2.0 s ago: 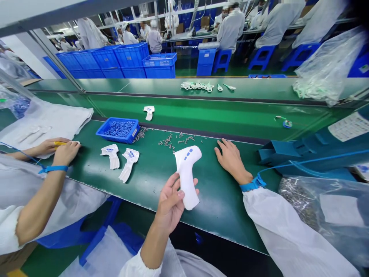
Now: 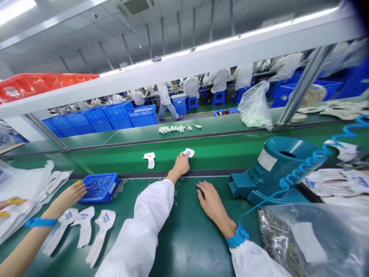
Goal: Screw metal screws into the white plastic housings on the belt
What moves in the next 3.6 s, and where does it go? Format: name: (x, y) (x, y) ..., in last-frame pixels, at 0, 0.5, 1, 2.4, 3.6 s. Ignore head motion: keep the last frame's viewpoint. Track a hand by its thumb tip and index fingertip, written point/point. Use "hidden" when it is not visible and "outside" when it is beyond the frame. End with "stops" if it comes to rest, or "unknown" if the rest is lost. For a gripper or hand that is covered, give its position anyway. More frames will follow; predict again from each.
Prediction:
white plastic housing with blue buttons: (187, 154) (201, 165) stops
white plastic housing with blue buttons: (102, 233) (102, 233) (102, 237) (177, 228) (177, 222)
small tangled metal screws: hidden hidden hidden (194, 233) (197, 222)
left hand: (193, 160)/(190, 155) (155, 190)/(155, 193) (99, 261)/(104, 249) (187, 241)/(191, 240) (189, 231)/(194, 233)
right hand: (199, 191)/(195, 185) (182, 206)/(179, 191) (181, 212)/(176, 209) (192, 235)/(191, 229) (200, 230)/(197, 227)

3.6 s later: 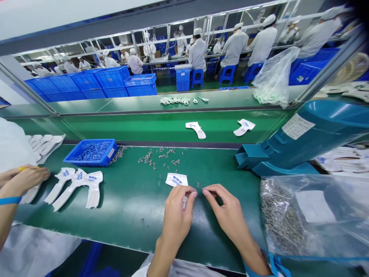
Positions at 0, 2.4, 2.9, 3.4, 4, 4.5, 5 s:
white plastic housing with blue buttons: (181, 185) (177, 195) stops
small tangled metal screws: (199, 185) (199, 185) (199, 185) (201, 186) (205, 187) (205, 190) (207, 199)
left hand: (194, 193)/(198, 194) (152, 211)/(201, 199) (152, 229)/(154, 228) (167, 218)/(174, 216) (187, 224)/(191, 242) (191, 230)/(187, 252) (200, 235)/(205, 236)

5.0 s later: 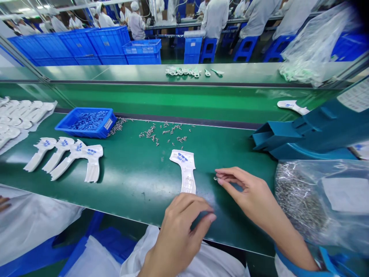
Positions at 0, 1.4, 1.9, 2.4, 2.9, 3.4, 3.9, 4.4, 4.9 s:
small tangled metal screws: (216, 178) hidden hidden (228, 195) (231, 219) (231, 217) (240, 214) (249, 220) (267, 260)

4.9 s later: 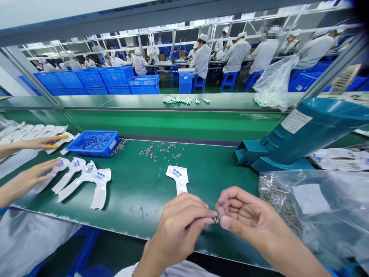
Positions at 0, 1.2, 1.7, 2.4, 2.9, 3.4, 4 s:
white plastic housing with blue buttons: (180, 181) (180, 181) (180, 181) (180, 181) (180, 181) (180, 181) (175, 188)
small tangled metal screws: (216, 220) (207, 204) (208, 206) (216, 241) (209, 205) (208, 200) (183, 195)
left hand: (210, 218)/(218, 217) (198, 206)/(206, 204) (200, 210)/(207, 207) (211, 236)/(222, 242) (199, 208)/(209, 208) (207, 207)/(208, 201) (193, 212)/(175, 190)
right hand: (218, 217)/(219, 209) (212, 204)/(218, 195) (217, 208)/(225, 200) (217, 233)/(208, 214) (209, 198)/(215, 192) (210, 196)/(213, 188) (183, 194)/(178, 188)

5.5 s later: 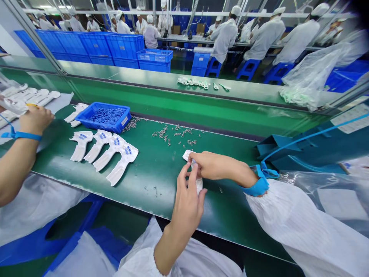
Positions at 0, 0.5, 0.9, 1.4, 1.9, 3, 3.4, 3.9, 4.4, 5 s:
white plastic housing with blue buttons: (195, 168) (195, 164) (199, 161) (209, 120) (216, 106) (265, 116) stops
white plastic housing with blue buttons: (123, 162) (123, 162) (123, 162) (123, 162) (123, 162) (217, 185) (221, 190) (218, 190) (216, 188) (210, 184)
small metal screw: hidden hidden hidden hidden hidden (234, 183) (220, 192) (216, 196) (212, 197) hidden
left hand: (203, 188)/(198, 164) (207, 188)/(198, 163) (196, 170)/(191, 150) (204, 126)/(197, 103) (212, 110)/(208, 101) (208, 200)/(207, 176) (225, 229)/(224, 191) (228, 221)/(213, 188) (227, 218)/(211, 186) (212, 208)/(210, 184)
right hand: (196, 173)/(191, 169) (201, 167)/(195, 161) (219, 190)/(219, 183) (225, 172)/(222, 173) (227, 166)/(220, 167) (235, 181)/(231, 186) (220, 191)/(217, 199) (216, 193)/(216, 203) (217, 194)/(216, 193) (228, 177)/(224, 179)

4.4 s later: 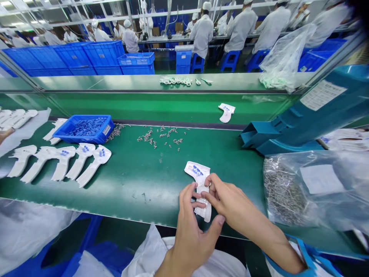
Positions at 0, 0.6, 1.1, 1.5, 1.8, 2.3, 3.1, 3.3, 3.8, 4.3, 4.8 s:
white plastic housing with blue buttons: (202, 185) (195, 182) (192, 185) (187, 185) (187, 186) (187, 185) (187, 183) (187, 184) (187, 184) (190, 179) (191, 178)
small metal screw: hidden hidden hidden hidden (177, 143) (191, 154) (194, 193) (195, 194) (193, 197) hidden hidden
left hand: (215, 215)/(196, 184) (201, 206)/(195, 183) (197, 201)/(186, 177) (190, 201)/(181, 180) (188, 205)/(181, 183) (189, 205)/(182, 183) (192, 202)/(189, 185) (192, 202)/(192, 186) (191, 206)/(187, 186) (197, 203)/(190, 181) (197, 201)/(189, 180)
right hand: (205, 191)/(205, 190) (213, 172)/(211, 174) (198, 166)/(193, 166) (181, 152)/(180, 152) (185, 150)/(180, 146) (195, 155)/(192, 157) (196, 194)/(191, 190) (197, 194)/(193, 191) (195, 193)/(190, 185) (195, 193)/(186, 184) (195, 191)/(186, 182)

